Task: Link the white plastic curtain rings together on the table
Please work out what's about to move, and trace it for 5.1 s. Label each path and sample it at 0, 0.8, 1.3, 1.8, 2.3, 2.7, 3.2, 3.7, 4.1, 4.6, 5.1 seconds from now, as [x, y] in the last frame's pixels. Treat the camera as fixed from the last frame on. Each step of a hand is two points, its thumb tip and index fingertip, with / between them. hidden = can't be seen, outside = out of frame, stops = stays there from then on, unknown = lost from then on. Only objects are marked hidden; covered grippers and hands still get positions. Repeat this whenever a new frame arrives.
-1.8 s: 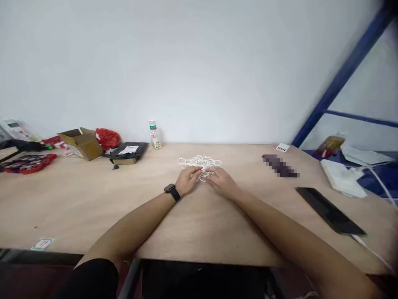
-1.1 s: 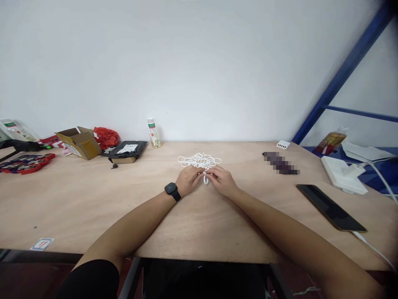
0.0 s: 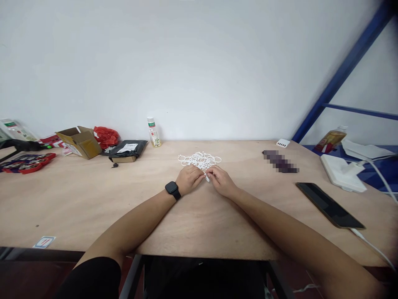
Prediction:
white plastic curtain ring: [207, 177] [197, 173] [168, 170] [160, 174] stops
white plastic curtain ring: hidden hidden [209, 170] [204, 178] [203, 180] [204, 179] [185, 172] [175, 171] [173, 172] [169, 175] [169, 175]
left hand: [205, 176]/[204, 176] [201, 173]/[201, 172] [168, 163]/[169, 165] [204, 176]/[203, 173] [203, 177]/[202, 178] [203, 176]/[202, 178] [189, 171]/[189, 172] [178, 171]/[177, 172] [186, 170]/[185, 167] [203, 184]/[203, 173] [204, 184]/[203, 174]

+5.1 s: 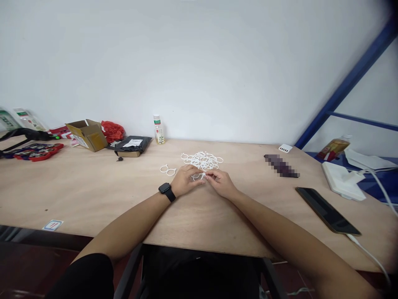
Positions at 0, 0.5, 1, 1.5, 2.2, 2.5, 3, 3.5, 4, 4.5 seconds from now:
white plastic curtain ring: [203, 176] [204, 176] [204, 178] [203, 179] [183, 171] hidden hidden hidden hidden hidden
white plastic curtain ring: [195, 176] [195, 176] [195, 176] [195, 176] [195, 176] [198, 174] [201, 179] [202, 179] [202, 178] [202, 181]
left hand: [205, 183]/[204, 173] [206, 181]/[208, 175] [205, 180]/[207, 177] [207, 182]/[206, 178] [186, 173]/[188, 169] [199, 182]/[200, 177] [200, 182]/[203, 178] [204, 180]/[204, 179] stops

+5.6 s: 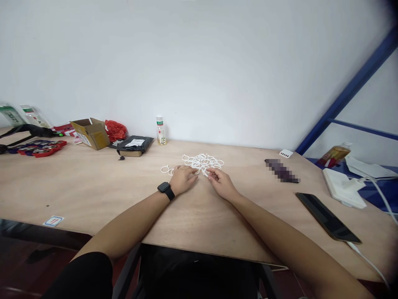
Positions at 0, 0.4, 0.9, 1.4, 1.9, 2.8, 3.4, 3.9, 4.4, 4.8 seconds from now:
white plastic curtain ring: [206, 172] [203, 177] [205, 181] [205, 180] [194, 179] hidden hidden hidden hidden hidden
white plastic curtain ring: hidden hidden hidden hidden [208, 173] [210, 181] [207, 181] [210, 182] [207, 184] [206, 181]
left hand: [196, 176]/[198, 172] [201, 177]/[201, 177] [204, 180]/[203, 181] [203, 179]/[203, 181] [194, 174]/[193, 175] [191, 176]/[193, 175] [200, 186]/[203, 182] [200, 186]/[204, 176] [205, 182]/[204, 183] [204, 180]/[204, 180]
right hand: [210, 176]/[206, 169] [206, 179]/[202, 175] [204, 179]/[204, 180] [205, 179]/[204, 180] [213, 176]/[208, 171] [208, 180]/[209, 178] [210, 183]/[204, 179] [210, 182]/[210, 181] [205, 181]/[205, 181] [206, 179]/[204, 179]

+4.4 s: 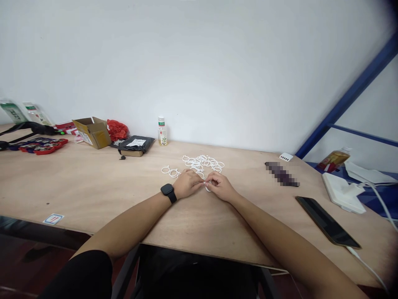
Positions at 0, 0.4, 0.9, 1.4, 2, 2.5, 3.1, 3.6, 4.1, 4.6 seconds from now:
white plastic curtain ring: [207, 186] [207, 183] [204, 181] [204, 182] [204, 182] [204, 177] hidden hidden hidden hidden
left hand: [205, 184]/[204, 184] [204, 181]/[204, 181] [204, 180]/[203, 180] [204, 180]/[203, 181] [204, 179]/[203, 180] [204, 178]/[204, 177] [195, 182]/[197, 182] [203, 183]/[201, 181] stops

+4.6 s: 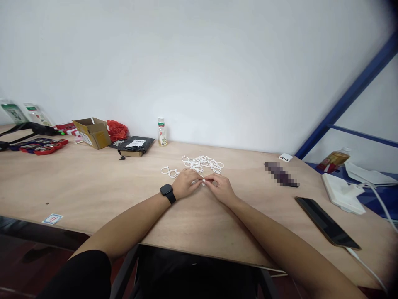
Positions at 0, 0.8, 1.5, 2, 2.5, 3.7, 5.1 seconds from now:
white plastic curtain ring: [203, 182] [202, 183] [202, 182] [199, 184] [196, 188] stops
white plastic curtain ring: hidden hidden hidden hidden [212, 175] [200, 179] [203, 182]
right hand: [205, 180]/[203, 179] [205, 180]/[203, 181] [206, 179]/[203, 181] [209, 179]/[207, 169] [212, 180]/[209, 173] [204, 185]/[199, 184] [206, 180]/[204, 179]

